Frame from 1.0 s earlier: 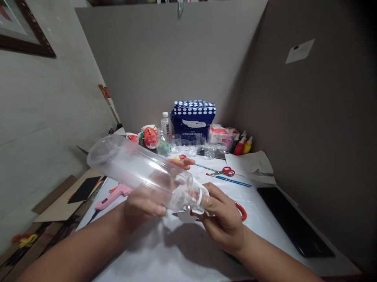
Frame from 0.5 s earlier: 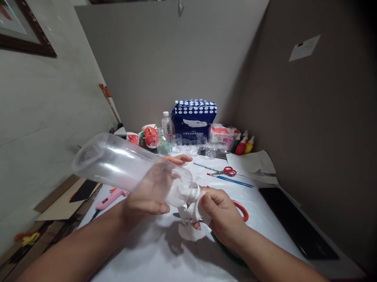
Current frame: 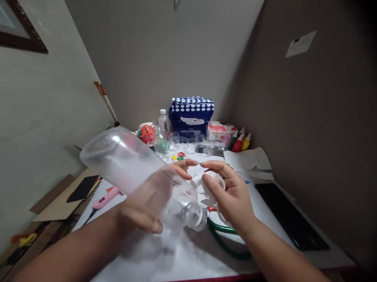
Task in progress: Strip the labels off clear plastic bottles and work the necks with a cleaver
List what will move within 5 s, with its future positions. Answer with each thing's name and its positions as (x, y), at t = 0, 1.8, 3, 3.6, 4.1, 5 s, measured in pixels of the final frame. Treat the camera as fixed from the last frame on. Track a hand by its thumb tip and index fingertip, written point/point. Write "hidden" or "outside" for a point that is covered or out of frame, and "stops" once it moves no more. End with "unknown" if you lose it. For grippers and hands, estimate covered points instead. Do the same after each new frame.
clear plastic bottle: (141, 176) (133, 162) (138, 168) (152, 158) (143, 156) (146, 162)
white paper tissue: (212, 190) (201, 194) (205, 200) (204, 197) (189, 214) (195, 219)
left hand: (163, 237)/(189, 177) (162, 192)/(170, 173) (170, 196)/(175, 155) (155, 166)/(177, 149) (159, 171)/(169, 154) (155, 176)/(166, 152)
right hand: (206, 172)/(205, 169) (196, 181)/(196, 185) (201, 185)/(206, 187) (202, 196)/(191, 183) (178, 206)/(176, 209) (185, 191)/(177, 206)

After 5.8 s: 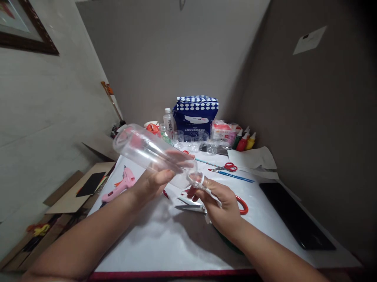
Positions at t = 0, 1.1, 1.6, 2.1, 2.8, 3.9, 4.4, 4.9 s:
clear plastic bottle: (156, 156) (126, 138) (52, 139) (78, 149) (171, 138) (171, 143) (168, 143) (173, 145)
white paper tissue: (206, 196) (219, 191) (223, 196) (220, 198) (215, 178) (214, 180) (205, 180) (225, 181)
left hand: (174, 172)/(185, 156) (128, 135)/(147, 130) (76, 150)/(61, 143) (81, 133)/(73, 135) (175, 139)/(185, 134) (182, 147)/(184, 143) (181, 147)/(186, 141) (182, 149)/(190, 141)
right hand: (196, 193)/(189, 179) (214, 164)/(213, 178) (214, 176)/(215, 186) (213, 186)/(205, 182) (208, 173)/(208, 168) (210, 175)/(207, 173) (196, 192)/(194, 165) (215, 182)/(215, 170)

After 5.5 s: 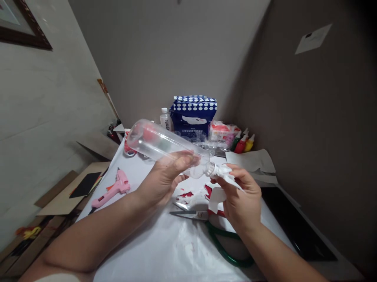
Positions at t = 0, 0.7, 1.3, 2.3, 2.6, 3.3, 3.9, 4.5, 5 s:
clear plastic bottle: (168, 149) (180, 157) (175, 157) (178, 156) (172, 155) (174, 157) (159, 145) (134, 134) (176, 143)
white paper tissue: (220, 184) (201, 183) (202, 185) (197, 186) (197, 192) (194, 185) (195, 180) (253, 175) (246, 168)
left hand: (192, 155)/(195, 154) (200, 166)/(206, 164) (193, 173)/(198, 157) (182, 158)/(188, 154) (178, 167)/(186, 145) (187, 164)/(192, 153) (171, 148)/(172, 140) (156, 137)/(150, 131) (184, 171)/(191, 149)
right hand: (218, 177)/(227, 180) (198, 188)/(192, 170) (211, 178)/(190, 173) (199, 187)/(185, 181) (207, 185)/(189, 186) (197, 202)/(186, 186) (207, 196)/(197, 199) (253, 173)/(255, 172) (189, 183)/(188, 167)

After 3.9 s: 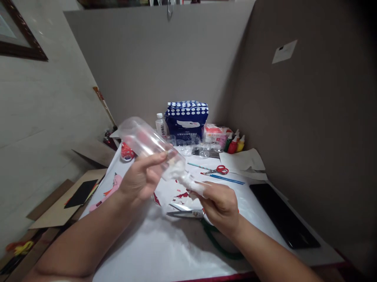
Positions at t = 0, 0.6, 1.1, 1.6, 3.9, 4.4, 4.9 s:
clear plastic bottle: (153, 148) (129, 139) (169, 146) (143, 134) (138, 133) (140, 136) (124, 132)
white paper tissue: (186, 179) (245, 173) (243, 163) stops
large scissors with red and green handles: (203, 217) (203, 217) (203, 217) (204, 218) hidden hidden (196, 228)
left hand: (163, 150)/(165, 144) (150, 142)/(145, 136) (176, 170)/(182, 151) (144, 145)/(161, 137) (136, 142)/(153, 145) (134, 141)/(155, 144) (122, 140)/(146, 139)
right hand: (199, 194)/(189, 196) (243, 172)/(245, 170) (182, 182)/(181, 168) (219, 231)/(210, 213) unknown

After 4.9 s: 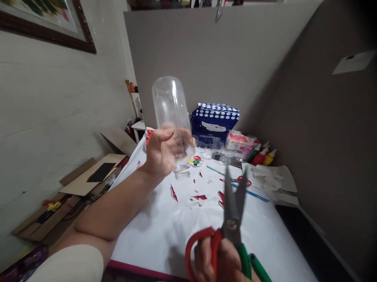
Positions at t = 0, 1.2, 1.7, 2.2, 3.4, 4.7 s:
clear plastic bottle: (174, 124) (200, 221) (190, 186) (192, 180) (190, 178) (192, 183)
large scissors with red and green handles: (231, 232) (267, 173) (258, 203) (248, 232) (250, 234) (239, 237)
left hand: (173, 131)/(189, 134) (229, 201)/(235, 207) (219, 178)/(214, 165) (213, 184)/(213, 166) (212, 182)/(209, 156) (218, 182)/(216, 163)
right hand: (232, 242)/(210, 246) (241, 180)/(240, 178) unknown

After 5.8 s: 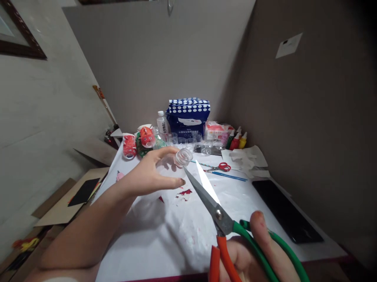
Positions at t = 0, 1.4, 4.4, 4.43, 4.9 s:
large scissors with red and green handles: (223, 222) (200, 213) (202, 210) stops
left hand: (183, 181)/(183, 160) (189, 174)/(188, 160) (176, 155)/(181, 160) stops
right hand: (250, 218)/outside (234, 230)/(174, 258) (214, 231)/(190, 234) (214, 231)/(190, 234) (207, 231)/(195, 247)

